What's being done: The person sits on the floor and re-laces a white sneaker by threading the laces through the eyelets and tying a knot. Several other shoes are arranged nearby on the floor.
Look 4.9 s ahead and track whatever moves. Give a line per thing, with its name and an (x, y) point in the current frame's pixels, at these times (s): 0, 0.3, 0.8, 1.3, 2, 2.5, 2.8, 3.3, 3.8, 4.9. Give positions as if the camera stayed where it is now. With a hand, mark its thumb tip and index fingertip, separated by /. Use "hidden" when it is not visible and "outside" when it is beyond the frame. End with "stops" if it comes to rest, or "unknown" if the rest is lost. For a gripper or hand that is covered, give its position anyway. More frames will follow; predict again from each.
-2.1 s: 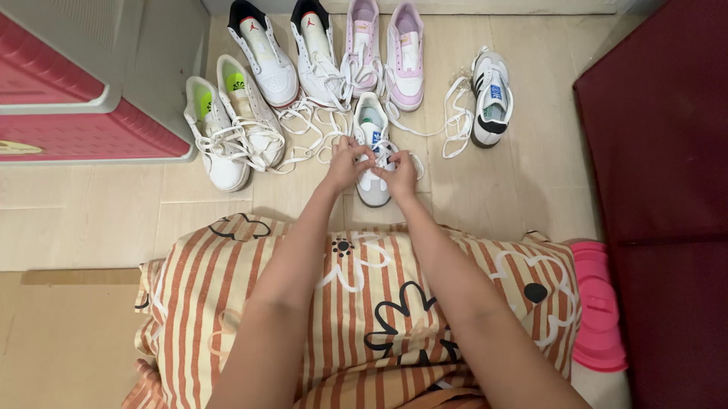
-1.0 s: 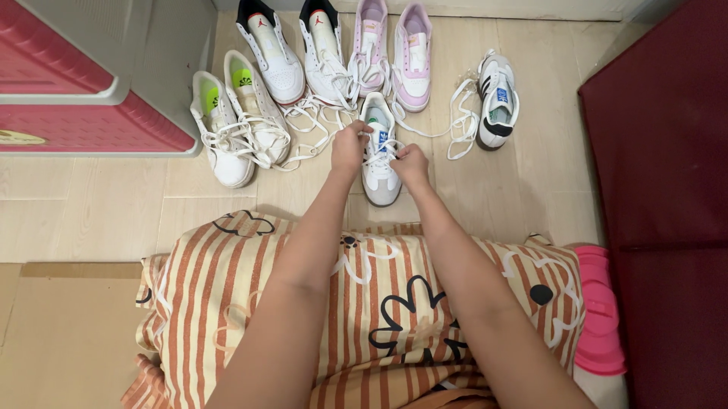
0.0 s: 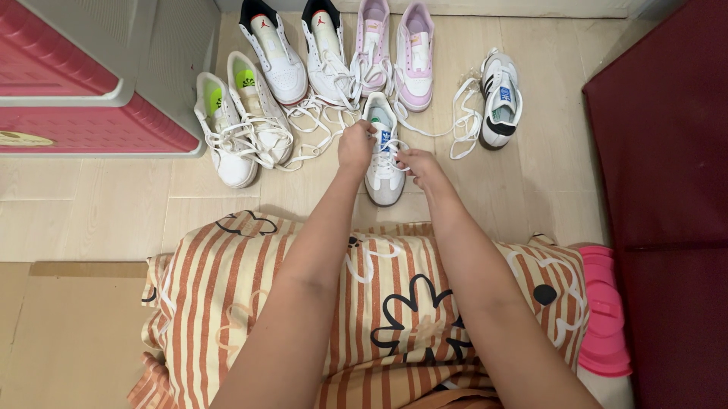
white shoelace: (391, 157) (397, 155) (403, 156) (389, 154) (409, 154) (412, 154) (394, 155) (392, 155) (400, 158) (386, 156)
left hand: (374, 141)/(372, 132) (374, 141)/(371, 132) (373, 141)/(371, 131) (373, 140)/(371, 130) (373, 141)/(372, 131) (374, 141)/(371, 131) (373, 141)/(371, 131) (373, 142)/(372, 131) (373, 141)/(371, 131) (372, 153)/(367, 156)
right hand: (397, 155)/(397, 160) (412, 143)/(410, 147) (423, 144)/(424, 153) (394, 156)/(396, 148) (441, 142)/(441, 145) (454, 147)/(459, 141) (400, 153)/(401, 148) (404, 157)/(407, 156) (430, 153)/(428, 156) (396, 158)/(400, 156)

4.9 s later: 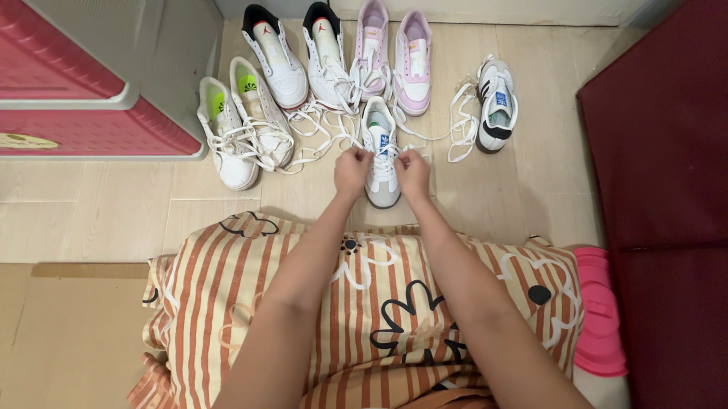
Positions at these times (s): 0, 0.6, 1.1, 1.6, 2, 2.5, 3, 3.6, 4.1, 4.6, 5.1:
white shoelace: (386, 158) (389, 157) (388, 157) (388, 158) (385, 159) (386, 159) (385, 158) (382, 158) (376, 158) (380, 158) (367, 157)
left hand: (372, 154)/(366, 157) (373, 160)/(368, 160) (374, 160)/(369, 164) (378, 163)/(373, 166) (370, 157)/(368, 161) (374, 169)/(374, 173) (376, 153)/(364, 162) (366, 161)/(366, 162) (349, 151)/(355, 148) (375, 159)/(364, 158) (340, 150)/(332, 151)
right hand: (396, 160)/(400, 157) (376, 186)/(396, 161) stops

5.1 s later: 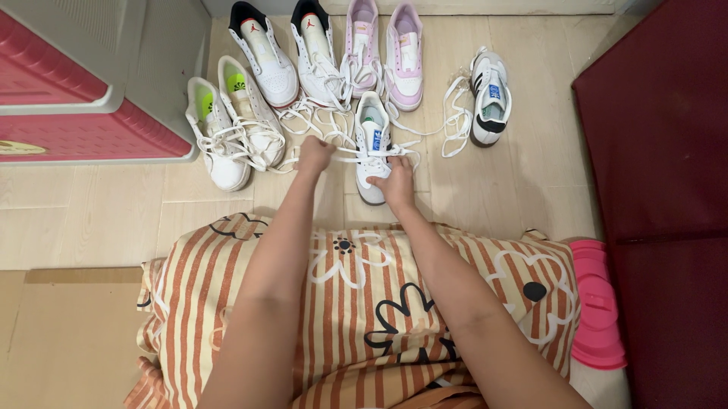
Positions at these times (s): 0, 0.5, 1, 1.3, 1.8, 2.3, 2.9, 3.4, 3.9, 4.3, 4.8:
white shoelace: (362, 155) (353, 155) (372, 155) (372, 152) (363, 154) (354, 154) (372, 155) (371, 155) (366, 159) (375, 154) (396, 134)
left hand: (334, 147)/(326, 149) (308, 144)/(296, 144) (362, 158)/(359, 156) (359, 157)/(357, 156) (323, 145)/(313, 140) (307, 142)/(301, 145) (362, 157)/(359, 157) (360, 163)/(354, 164) (341, 164)/(339, 162) (358, 171)/(351, 163) (355, 165)/(351, 164)
right hand: (369, 181)/(388, 158) (368, 181)/(386, 156) (368, 181)/(387, 158) (368, 182)/(396, 144) (368, 180)/(415, 138) (369, 182)/(407, 145) (369, 182)/(394, 156) (370, 183)/(397, 148) (376, 174)/(397, 157) (388, 155)/(395, 151) (443, 84)/(446, 82)

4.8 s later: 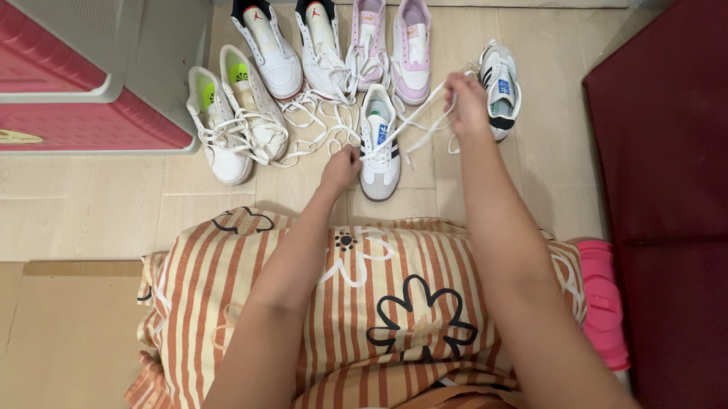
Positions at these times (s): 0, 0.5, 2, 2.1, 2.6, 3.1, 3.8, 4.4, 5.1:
white shoelace: (400, 131) (397, 145) (399, 144) (398, 144) (390, 149) stops
left hand: (358, 162)/(354, 160) (356, 150)/(354, 148) (380, 154)/(378, 152) (378, 145)/(378, 144) (360, 138)/(371, 134) (361, 139)/(369, 135) (360, 141)/(370, 135) (360, 139)/(371, 130) (359, 141)/(371, 129)
right hand: (449, 81)/(452, 78) (430, 130)/(433, 119) (388, 157)/(393, 158) (385, 156)/(393, 162) (380, 158)/(390, 158) (382, 155)/(385, 161) (385, 159)/(387, 161) (385, 158)/(392, 158) (395, 156)/(399, 158)

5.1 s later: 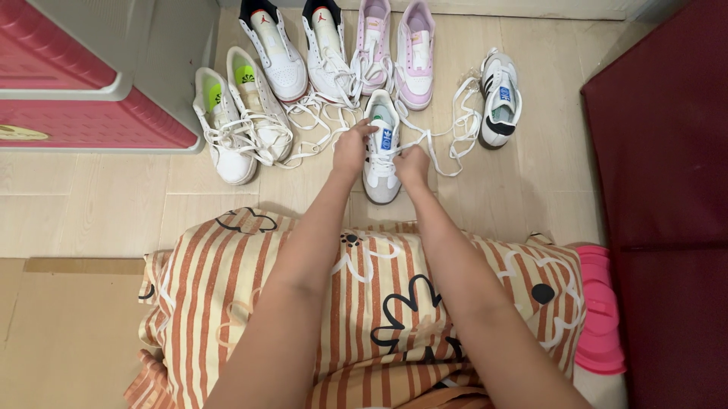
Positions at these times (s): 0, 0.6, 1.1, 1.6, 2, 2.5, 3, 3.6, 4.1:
white shoelace: (391, 155) (392, 153) (398, 158) (389, 158) (396, 154) (407, 154) (392, 156) (403, 157) (408, 152)
right hand: (398, 157)/(402, 159) (393, 160)/(399, 158) (420, 158)/(423, 156) (390, 158)/(398, 154) (413, 147)/(414, 149) (449, 149)/(451, 150) (393, 164)/(397, 157) (427, 156)/(432, 159) (450, 151)/(454, 145)

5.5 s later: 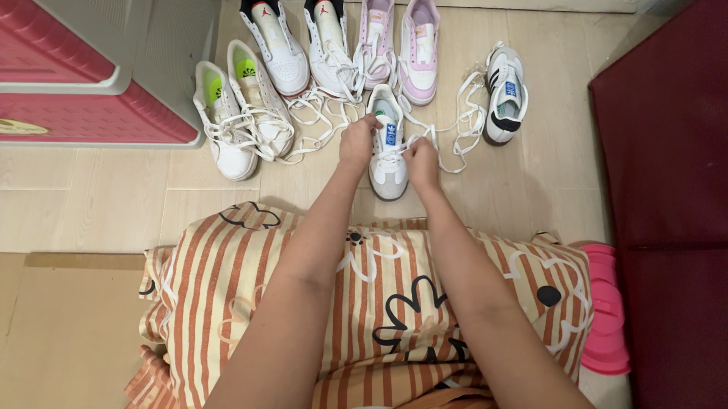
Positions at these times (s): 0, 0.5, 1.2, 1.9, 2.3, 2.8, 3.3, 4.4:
left hand: (371, 131)/(378, 126) (371, 129)/(378, 125) (370, 130)/(378, 127) (370, 129)/(377, 125) (372, 135)/(376, 120) (379, 154)/(373, 160) stops
right hand: (407, 150)/(414, 151) (441, 158)/(437, 157) (400, 155)/(406, 153) (423, 156)/(423, 159) (416, 156)/(418, 142) (388, 169)/(409, 163) (388, 170)/(409, 166) (381, 170)/(409, 165)

